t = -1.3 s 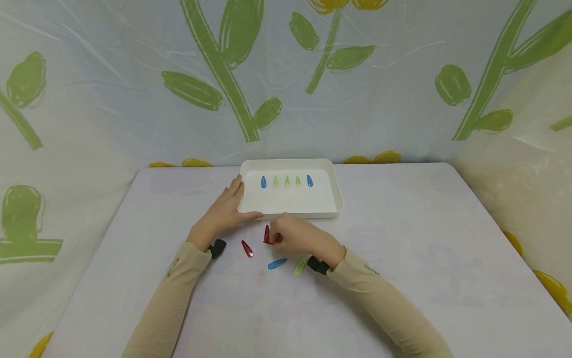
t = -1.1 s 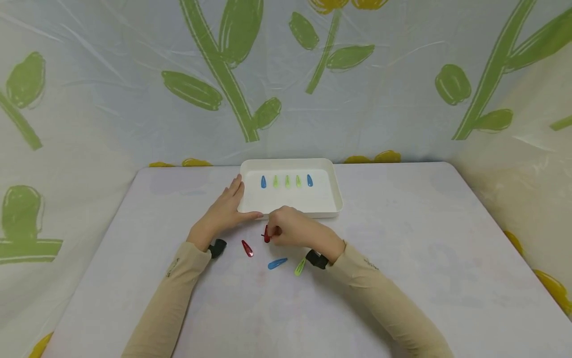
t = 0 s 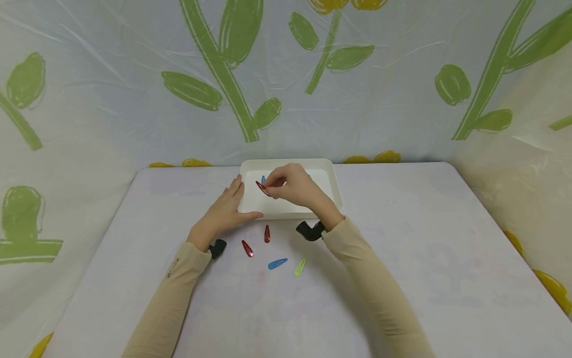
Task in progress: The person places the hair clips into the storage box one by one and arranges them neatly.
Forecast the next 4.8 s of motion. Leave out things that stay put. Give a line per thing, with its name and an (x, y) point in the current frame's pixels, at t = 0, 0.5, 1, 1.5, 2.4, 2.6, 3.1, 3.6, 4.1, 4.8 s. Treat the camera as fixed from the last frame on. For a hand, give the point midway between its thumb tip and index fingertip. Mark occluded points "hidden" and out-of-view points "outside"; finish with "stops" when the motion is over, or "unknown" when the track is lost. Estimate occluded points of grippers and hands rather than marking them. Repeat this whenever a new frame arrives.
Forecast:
red hair clip: (263, 188) (263, 176) (262, 179) (263, 189) (264, 199) stops
right hand: (266, 191) (265, 176) (263, 179) (266, 188) (267, 199) (267, 200) (266, 201) (267, 201) (272, 193) (279, 207)

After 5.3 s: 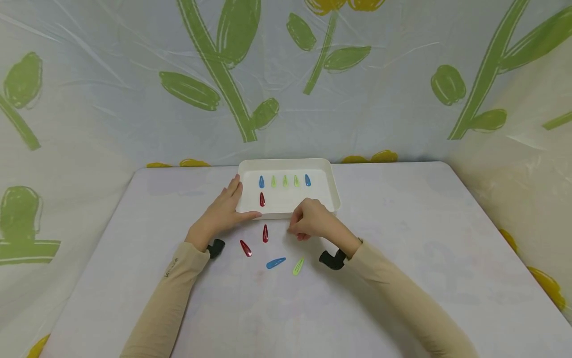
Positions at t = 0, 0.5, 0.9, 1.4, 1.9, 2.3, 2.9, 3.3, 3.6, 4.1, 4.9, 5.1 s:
green hair clip: (299, 267) (299, 267) (299, 269) (303, 269) (298, 264) (293, 254) (286, 233) (278, 218) (275, 206) (275, 189) stops
right hand: (291, 233) (303, 264) (303, 269) (304, 269) (298, 266) (295, 254) (285, 233) (279, 218) (275, 206) (274, 186) (274, 187) (275, 192)

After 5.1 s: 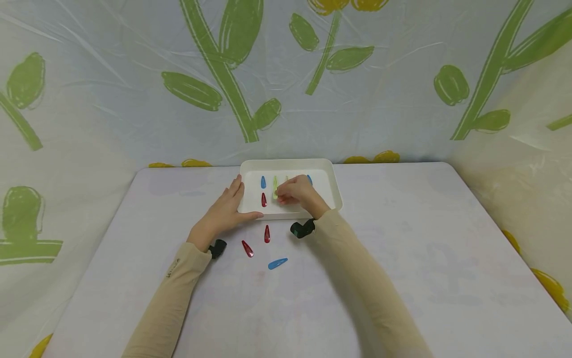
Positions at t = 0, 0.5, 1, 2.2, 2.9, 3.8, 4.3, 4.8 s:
right hand: (277, 192) (277, 197) (278, 199) (278, 198) (279, 195) (274, 243) (277, 266) (278, 267)

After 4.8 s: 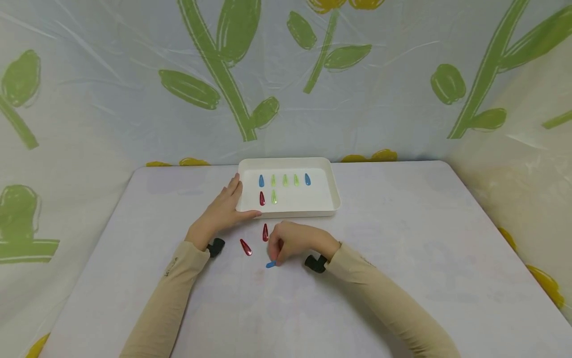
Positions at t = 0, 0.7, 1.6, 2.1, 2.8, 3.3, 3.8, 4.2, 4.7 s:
blue hair clip: (273, 264) (273, 257) (279, 232) (284, 225) (281, 206) (285, 193) (289, 183) (289, 182) (288, 189)
right hand: (276, 265) (275, 260) (286, 234) (286, 229) (282, 210) (283, 196) (288, 184) (288, 183) (287, 191)

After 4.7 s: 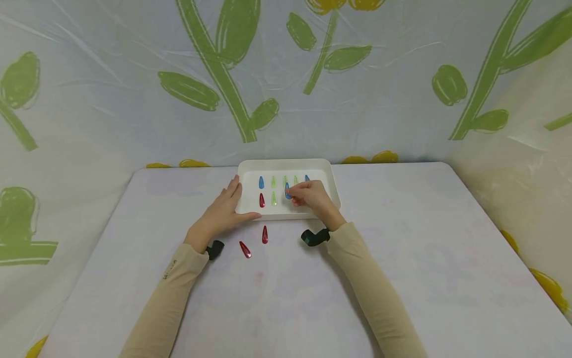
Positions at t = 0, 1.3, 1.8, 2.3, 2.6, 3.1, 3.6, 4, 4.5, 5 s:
right hand: (287, 193) (288, 200) (288, 200) (289, 192) (285, 191) (273, 207) (265, 226) (264, 238) stops

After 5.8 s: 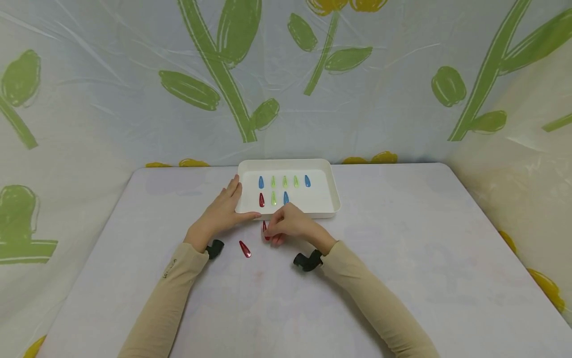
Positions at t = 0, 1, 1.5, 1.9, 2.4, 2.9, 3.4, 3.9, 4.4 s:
red hair clip: (265, 231) (283, 197) (296, 184) (299, 186) (298, 194) (299, 197) stops
right hand: (267, 236) (285, 201) (299, 186) (301, 188) (302, 196) stops

